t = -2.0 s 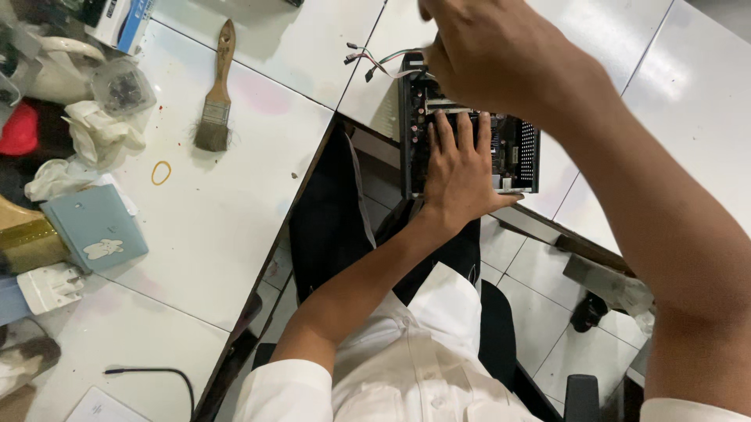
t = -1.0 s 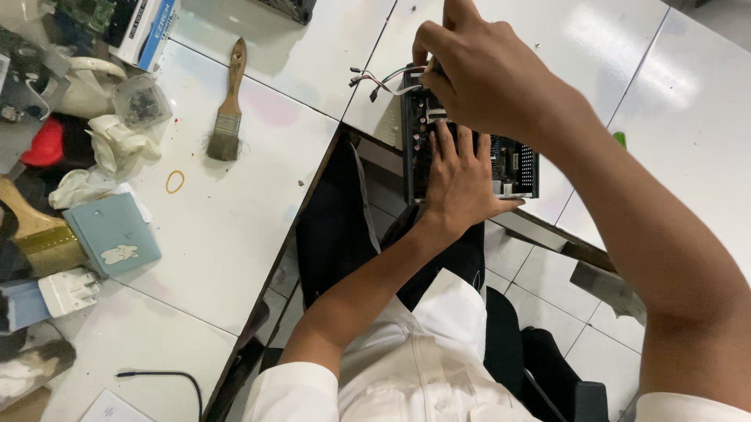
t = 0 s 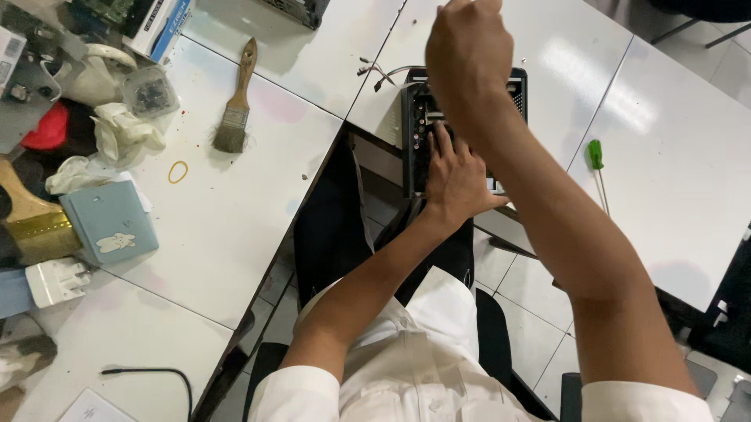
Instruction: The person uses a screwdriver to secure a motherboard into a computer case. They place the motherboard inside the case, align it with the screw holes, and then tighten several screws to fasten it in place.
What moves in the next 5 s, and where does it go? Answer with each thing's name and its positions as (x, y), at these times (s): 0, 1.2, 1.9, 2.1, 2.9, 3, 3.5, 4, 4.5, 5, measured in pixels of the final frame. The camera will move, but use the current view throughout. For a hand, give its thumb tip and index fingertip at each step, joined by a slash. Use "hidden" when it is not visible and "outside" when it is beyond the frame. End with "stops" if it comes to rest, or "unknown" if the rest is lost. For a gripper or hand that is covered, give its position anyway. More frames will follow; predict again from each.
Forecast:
yellow and black screwdriver: hidden (582, 86) (573, 85) (574, 85) (572, 85) (571, 85) (571, 84) (570, 83) (572, 85) (590, 109)
small metal screw: (482, 38) (482, 38) (482, 38) (482, 38) (482, 38) hidden hidden hidden (507, 16) (514, 32)
left hand: (515, 197)/(477, 127) (470, 19)/(472, 6) (471, 29)/(469, 25) (487, 40)/(480, 34) (482, 20)/(477, 32) (475, 30)/(472, 33) (470, 33)/(469, 18) (469, 36)/(469, 21) (500, 22)/(509, 17) (517, 37)/(526, 1)
right hand: (466, 41)/(461, 40) (602, 106)/(588, 108) (596, 101)/(584, 103) (597, 100)/(584, 104) (594, 102)/(583, 105) (593, 102)/(582, 105) (593, 102)/(583, 105) (593, 100)/(582, 105) (594, 102)/(582, 106) (631, 122)/(611, 120)

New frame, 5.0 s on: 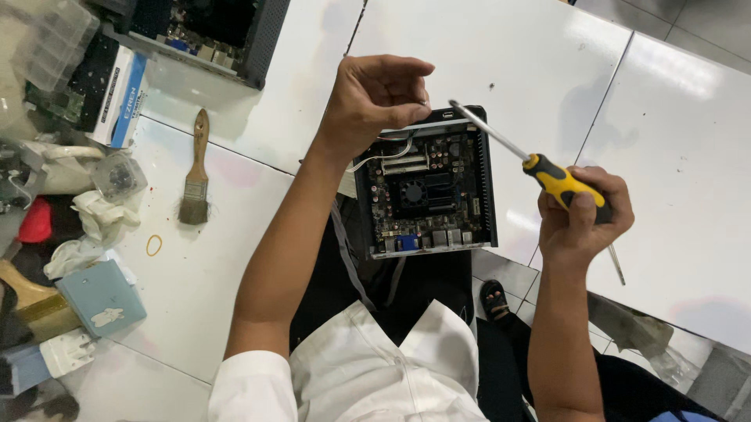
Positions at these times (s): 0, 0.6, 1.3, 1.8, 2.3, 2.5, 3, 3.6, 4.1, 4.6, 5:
yellow and black screwdriver: (542, 170) (514, 185) (517, 192) (502, 187) (549, 174) (572, 168) (552, 165) (503, 146) (477, 143) (473, 140) (472, 136)
small black computer case with motherboard: (425, 182) (425, 182) (425, 182) (425, 182) (425, 182) (423, 184) (417, 196) stops
small metal screw: (426, 107) (411, 129) (416, 149) (423, 137) (479, 115) (488, 113) (456, 146) hidden hidden hidden hidden
left hand: (428, 112)/(431, 73) (405, 141)/(417, 106) (408, 158)/(423, 124) (431, 150)/(439, 123) (426, 125)/(431, 98) (419, 130)/(424, 110) (389, 150)/(389, 131) stops
right hand: (585, 191)/(573, 178) (559, 204)/(551, 189) (561, 205)/(552, 193) (542, 190)/(523, 194) (591, 184)/(573, 189) (615, 176)/(602, 187) (585, 152)/(590, 158) (502, 134)/(518, 138) (468, 134)/(487, 136) (460, 134)/(482, 137) (457, 127)/(480, 134)

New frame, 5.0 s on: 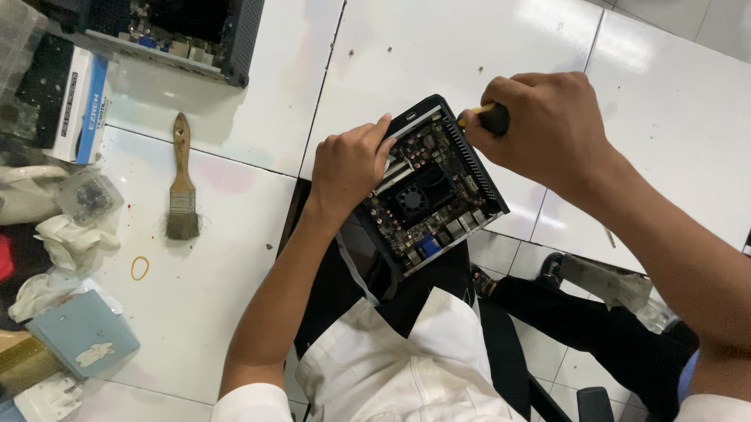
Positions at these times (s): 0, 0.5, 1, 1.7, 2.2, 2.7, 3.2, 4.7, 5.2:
yellow and black screwdriver: (483, 117) (439, 86) (467, 114) (482, 101) (480, 108) (480, 104) (480, 111) hidden hidden
small black computer case with motherboard: (421, 186) (425, 194) (423, 185) (424, 176) (424, 173) stops
left hand: (393, 141)/(389, 117) (476, 244)/(449, 184) (447, 245)/(448, 188) (443, 240)/(449, 184) (444, 239)/(450, 182) (442, 241)/(450, 184) (443, 242)/(450, 184) (442, 240)/(450, 184) (437, 237)/(453, 184)
right hand: (468, 109)/(491, 115) (436, 74)/(475, 95) (465, 112)/(464, 94) (467, 74)/(488, 65) (482, 72)/(497, 73) (479, 97)/(481, 82) (482, 102)/(487, 77) unknown

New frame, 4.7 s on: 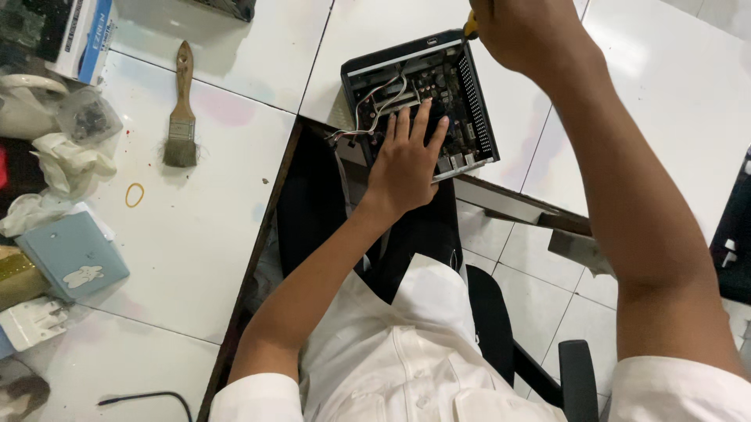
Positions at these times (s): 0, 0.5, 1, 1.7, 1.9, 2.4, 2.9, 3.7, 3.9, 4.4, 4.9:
yellow and black screwdriver: hidden hidden (488, 17) (481, 10) (473, 10) (474, 23) (490, 61) (515, 29) (510, 29) (554, 19) (528, 38)
small metal screw: hidden hidden hidden hidden hidden hidden (481, 18) (481, 18) (480, 21) outside outside
left hand: (436, 181)/(446, 119) (430, 175)/(449, 116) (432, 178)/(449, 114) (429, 174)/(450, 116) (429, 175)/(447, 118) (430, 180)/(448, 116) (434, 183)/(449, 117) (451, 178)/(454, 105) (449, 176)/(453, 107) (461, 89)/(455, 57) (506, 11)/outside

